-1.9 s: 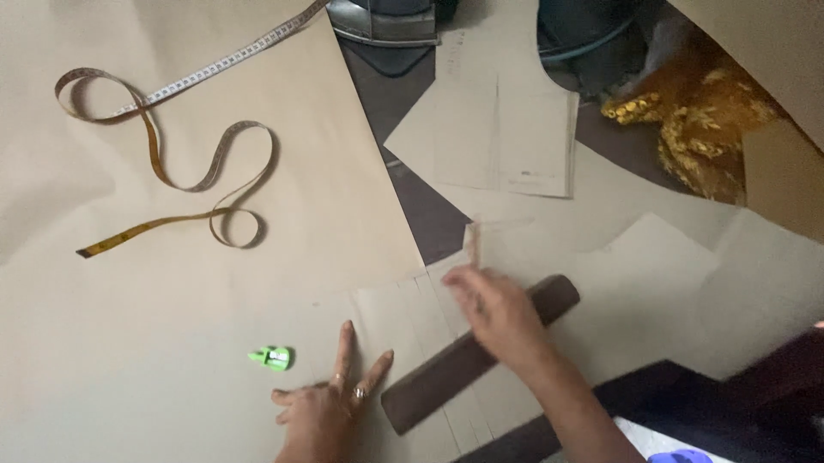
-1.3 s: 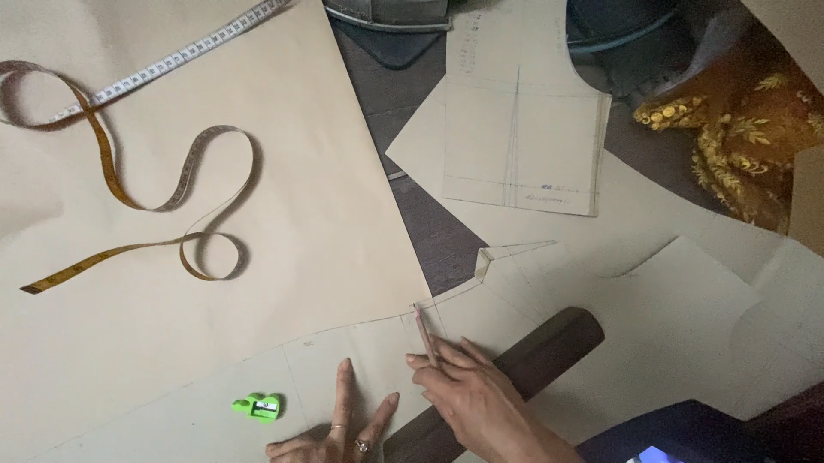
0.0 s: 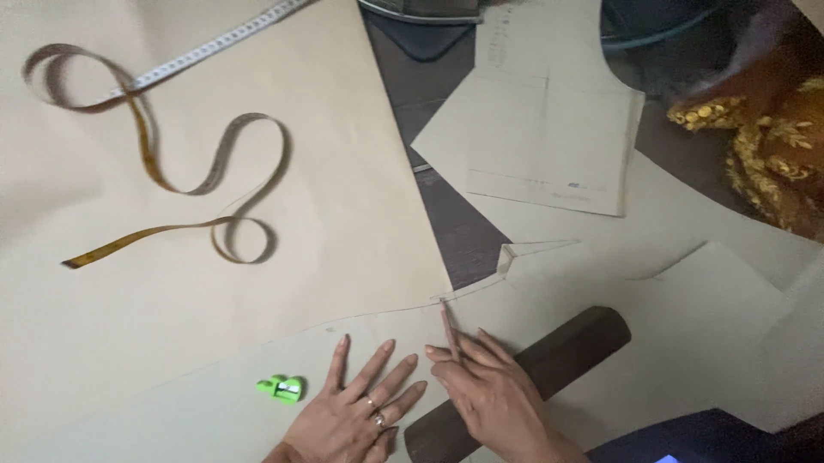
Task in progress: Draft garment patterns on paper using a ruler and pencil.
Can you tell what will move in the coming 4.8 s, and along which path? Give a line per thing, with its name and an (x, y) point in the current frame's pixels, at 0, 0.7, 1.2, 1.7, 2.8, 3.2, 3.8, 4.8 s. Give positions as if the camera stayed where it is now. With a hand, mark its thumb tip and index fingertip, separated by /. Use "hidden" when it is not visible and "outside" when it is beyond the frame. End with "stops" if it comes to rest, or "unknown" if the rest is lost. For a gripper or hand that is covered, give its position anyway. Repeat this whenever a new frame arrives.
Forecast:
brown wooden pencil: (452, 337) (452, 335) (277, 352) (246, 364) (398, 319) (437, 315) (455, 309) (467, 291)
left hand: (397, 425)/(428, 385) (388, 431)/(403, 381) (382, 439)/(395, 389) (383, 436)/(394, 393) (382, 439)/(396, 386) (384, 438)/(400, 384) stops
right hand: (444, 381)/(431, 370) (440, 375)/(411, 350) (260, 357)/(261, 352) (224, 374)/(227, 370) (380, 326)/(372, 328) (424, 317)/(413, 322) (443, 308)/(436, 314) (447, 294)/(444, 298)

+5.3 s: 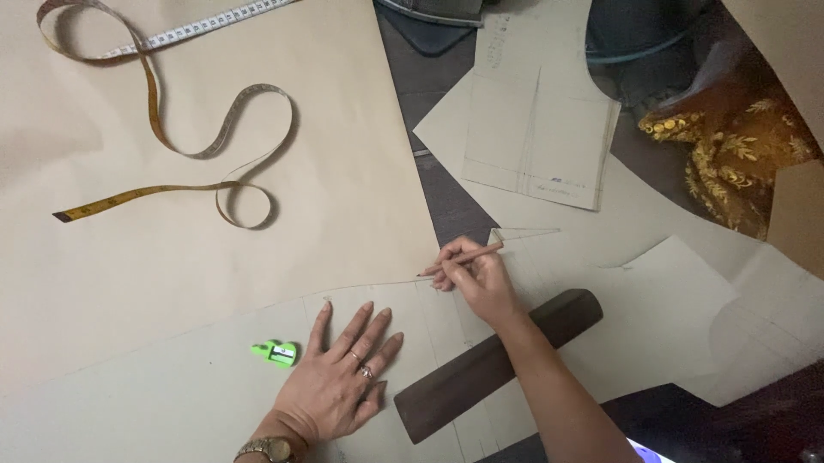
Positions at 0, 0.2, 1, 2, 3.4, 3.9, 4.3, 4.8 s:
brown wooden pencil: (460, 260) (458, 261) (474, 253) (458, 264) (457, 266) (457, 266) (353, 272) (341, 274)
right hand: (443, 262)/(438, 267) (442, 262)/(437, 266) (458, 252)/(452, 250) (443, 263)/(439, 265) (440, 266)/(435, 274) (440, 267)/(436, 274) (333, 279)/(329, 279) (322, 279)/(320, 284)

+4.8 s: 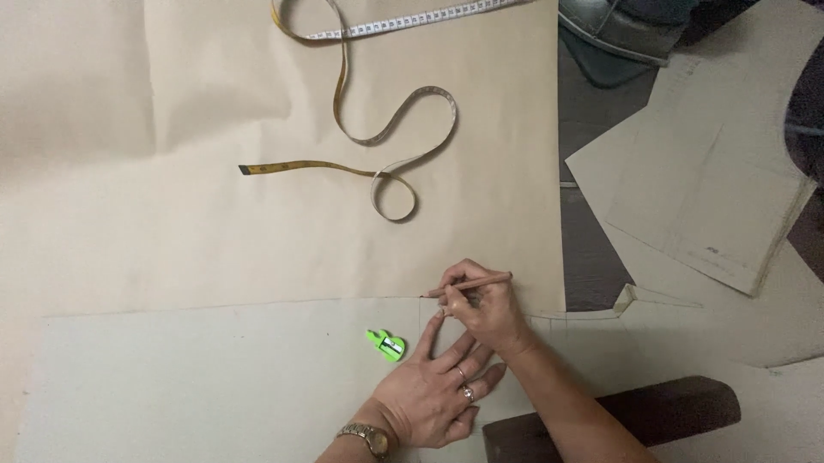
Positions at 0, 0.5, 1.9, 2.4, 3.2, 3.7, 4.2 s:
brown wooden pencil: (467, 286) (468, 284) (513, 355) (506, 342) (563, 308) (570, 303) (538, 311)
left hand: (477, 417)/(504, 370) (476, 417)/(504, 369) (480, 412)/(496, 366) (468, 412)/(467, 400) (240, 450)/(184, 367) (205, 439)/(140, 349) (196, 435)/(143, 346)
right hand: (448, 286)/(443, 289) (449, 284)/(443, 288) (493, 380)/(485, 330) (482, 394)/(482, 328) (547, 359)/(536, 286) (575, 327)/(573, 265) (550, 301)/(549, 257)

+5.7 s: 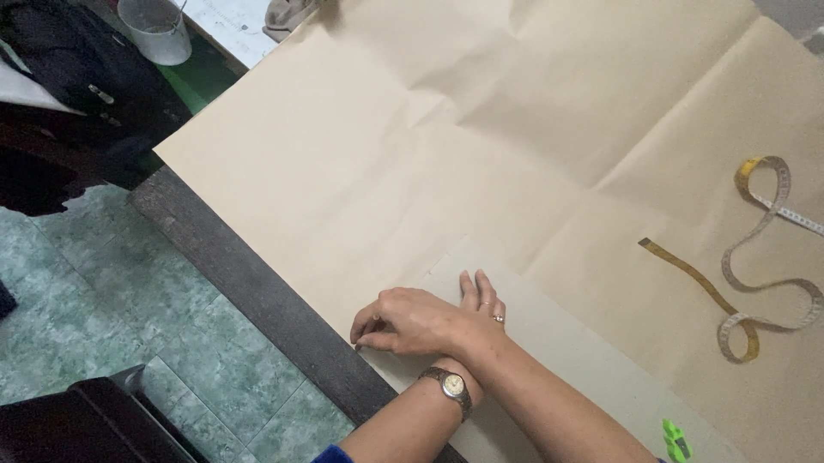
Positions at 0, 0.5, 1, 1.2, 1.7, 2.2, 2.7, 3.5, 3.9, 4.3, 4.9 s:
brown wooden pencil: (367, 334) (430, 275) (478, 229) (480, 226) (489, 225) (512, 236) (510, 238) (638, 328) (643, 329) (639, 332) (735, 405)
left hand: (474, 344)/(487, 313) (473, 358)/(494, 312) (461, 334)/(496, 287) (454, 332)/(497, 288) (455, 340)/(495, 289) (474, 362)/(521, 294) (487, 387)/(523, 298) (499, 395)/(532, 302) (494, 337)/(525, 301) (530, 342)/(573, 340) (513, 337)/(567, 337)
right hand: (355, 346)/(350, 346) (429, 279)/(417, 284) (479, 231)/(467, 235) (478, 229)/(469, 233) (488, 223)/(478, 230) (509, 235)/(492, 237) (506, 239)/(490, 238) (627, 327)/(609, 328) (633, 328)/(615, 331) (629, 330)/(611, 330) (722, 398)/(699, 398)

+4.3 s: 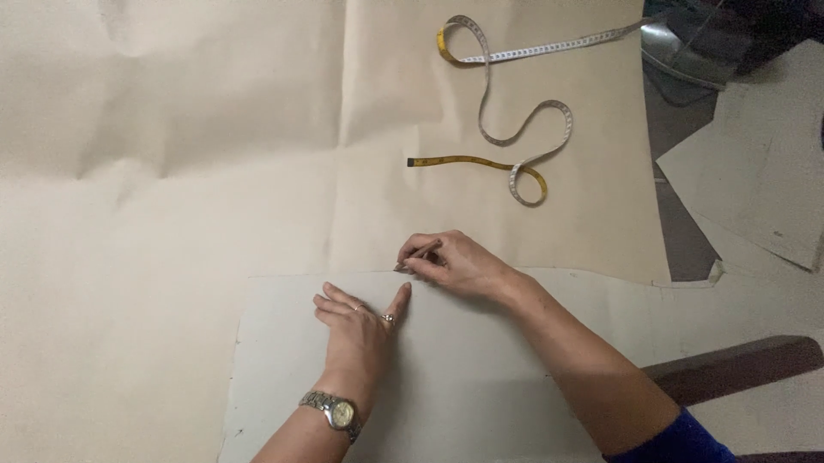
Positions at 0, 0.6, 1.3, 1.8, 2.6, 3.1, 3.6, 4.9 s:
brown wooden pencil: (418, 256) (526, 253) (527, 253) (539, 252) (605, 257) (623, 376) (607, 430) outside
left hand: (367, 321)/(406, 287) (354, 326)/(401, 287) (484, 328)/(497, 297) (469, 328)/(495, 304) (469, 323)/(490, 299) (464, 323)/(501, 290) (548, 398)/(549, 379) outside/(575, 438)
right hand: (407, 262)/(400, 271) (514, 256)/(504, 266) (517, 260)/(506, 266) (528, 258)/(516, 263) (589, 261)/(581, 264) (619, 400)/(601, 374) (591, 436)/(585, 415) outside

